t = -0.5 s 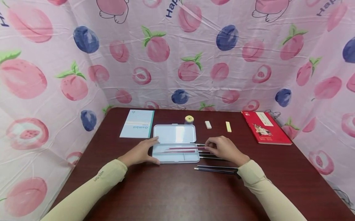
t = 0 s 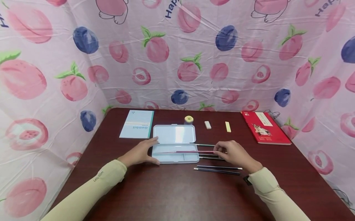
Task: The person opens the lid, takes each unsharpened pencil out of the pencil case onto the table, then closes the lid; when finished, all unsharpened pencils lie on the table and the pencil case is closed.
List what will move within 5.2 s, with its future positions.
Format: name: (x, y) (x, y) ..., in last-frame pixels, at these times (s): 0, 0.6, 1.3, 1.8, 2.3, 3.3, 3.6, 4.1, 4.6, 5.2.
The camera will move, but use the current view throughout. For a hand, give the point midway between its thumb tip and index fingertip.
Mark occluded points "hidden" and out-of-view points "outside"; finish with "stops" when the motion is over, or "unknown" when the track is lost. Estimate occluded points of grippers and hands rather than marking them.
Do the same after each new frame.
red pencil with white eraser: (196, 152) (203, 159) (211, 168) (214, 171) (217, 173) stops
right hand: (218, 154) (227, 162) (236, 170) (238, 174) (241, 177) (242, 179) (242, 179) (239, 172) (219, 151) (198, 147)

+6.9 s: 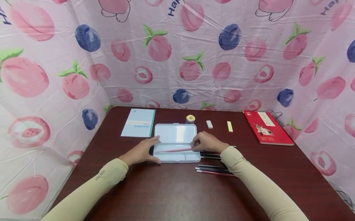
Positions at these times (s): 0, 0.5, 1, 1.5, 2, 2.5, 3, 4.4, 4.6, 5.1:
pink striped pencil: (176, 150) (177, 150) (179, 148) (183, 148) (192, 145) (204, 143) (214, 143) stops
right hand: (196, 150) (196, 149) (198, 147) (204, 146) (214, 145) (225, 144) (233, 145) stops

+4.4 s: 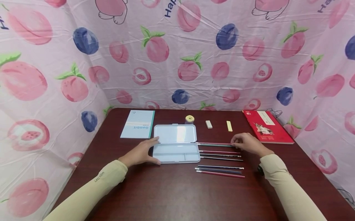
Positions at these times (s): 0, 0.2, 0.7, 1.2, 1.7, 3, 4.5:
right hand: (235, 146) (234, 146) (234, 144) (233, 143) (219, 131) (197, 124) (193, 153)

